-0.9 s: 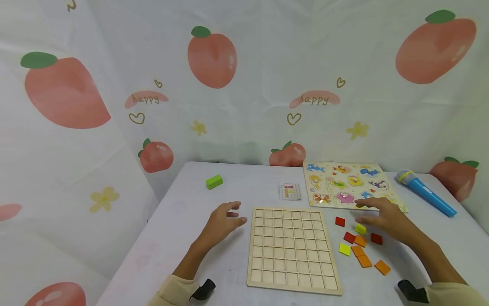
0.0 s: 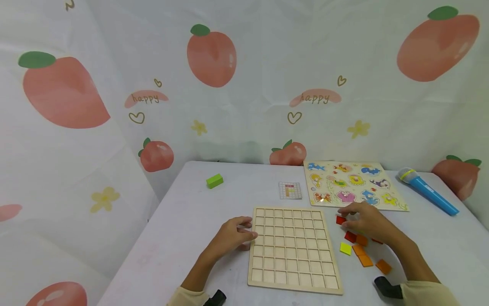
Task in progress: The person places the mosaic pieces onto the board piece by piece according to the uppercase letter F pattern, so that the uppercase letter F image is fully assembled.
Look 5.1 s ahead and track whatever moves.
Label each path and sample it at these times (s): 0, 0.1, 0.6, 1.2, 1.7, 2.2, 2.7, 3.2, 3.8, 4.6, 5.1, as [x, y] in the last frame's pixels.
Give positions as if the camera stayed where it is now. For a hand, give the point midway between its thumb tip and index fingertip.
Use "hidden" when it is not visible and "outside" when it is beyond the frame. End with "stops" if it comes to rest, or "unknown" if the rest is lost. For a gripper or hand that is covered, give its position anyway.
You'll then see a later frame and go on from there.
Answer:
red square mosaic tile: [341, 220] [341, 220] [341, 221] [338, 221] [327, 219] [318, 217] [304, 215] [291, 215] [281, 219] [278, 222] [279, 222]
right hand: [339, 222] [338, 222] [339, 224] [337, 224] [324, 222] [314, 221] [300, 218] [288, 218] [277, 222] stops

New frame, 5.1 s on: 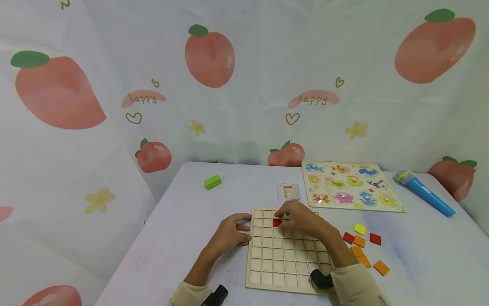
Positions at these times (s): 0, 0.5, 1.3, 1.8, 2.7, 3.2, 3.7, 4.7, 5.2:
red square mosaic tile: [375, 239] [375, 239] [375, 239] [375, 239] [375, 239] [376, 239] [374, 236] [341, 226] [326, 223]
right hand: [275, 224] [290, 219] [329, 224] [354, 230] [376, 242] [375, 243] [373, 240] [340, 230] [324, 227]

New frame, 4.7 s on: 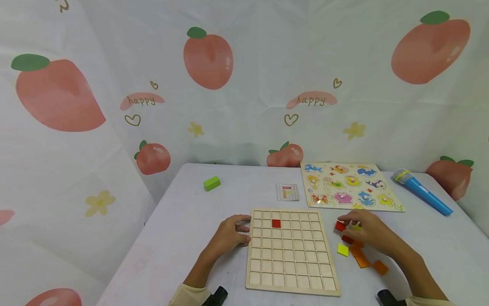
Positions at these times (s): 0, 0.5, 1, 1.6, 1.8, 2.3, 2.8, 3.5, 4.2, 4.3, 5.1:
red square mosaic tile: [340, 226] [325, 223] [314, 223] [300, 221] [295, 220] [289, 221] [286, 224] stops
right hand: [339, 230] [323, 227] [313, 226] [297, 223] [293, 222] [286, 223] [284, 224] [283, 224] [306, 224] [311, 224] [338, 231]

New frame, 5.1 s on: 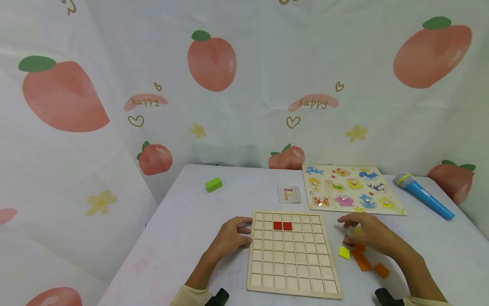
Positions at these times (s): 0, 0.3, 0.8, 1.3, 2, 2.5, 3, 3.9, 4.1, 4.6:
red square mosaic tile: [348, 241] [348, 241] [348, 240] [346, 238] [339, 233] [325, 230] [310, 224] [298, 225] stops
right hand: [340, 233] [343, 236] [343, 238] [345, 240] [337, 236] [322, 234] [305, 228] [294, 228] stops

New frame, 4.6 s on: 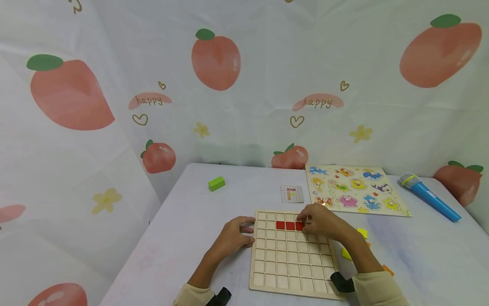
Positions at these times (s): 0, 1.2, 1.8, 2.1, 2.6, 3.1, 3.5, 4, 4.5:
orange square mosaic tile: hidden [363, 245] [363, 245] [363, 245] [363, 245] [363, 245] [365, 244] [365, 244] [351, 240]
right hand: [297, 229] [329, 229] [352, 236] [361, 240] [367, 246] [364, 246] [364, 248] [363, 248] [348, 242]

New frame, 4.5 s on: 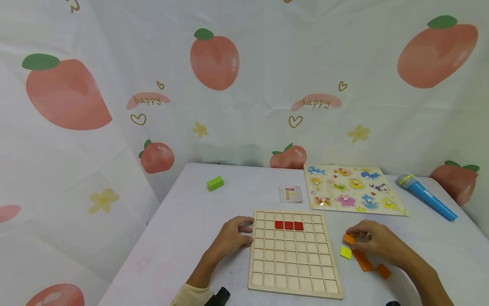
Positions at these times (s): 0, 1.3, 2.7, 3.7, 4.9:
orange square mosaic tile: [349, 240] [299, 231] [280, 232] stops
right hand: [347, 241] [295, 235] [277, 236] [286, 233] [344, 245]

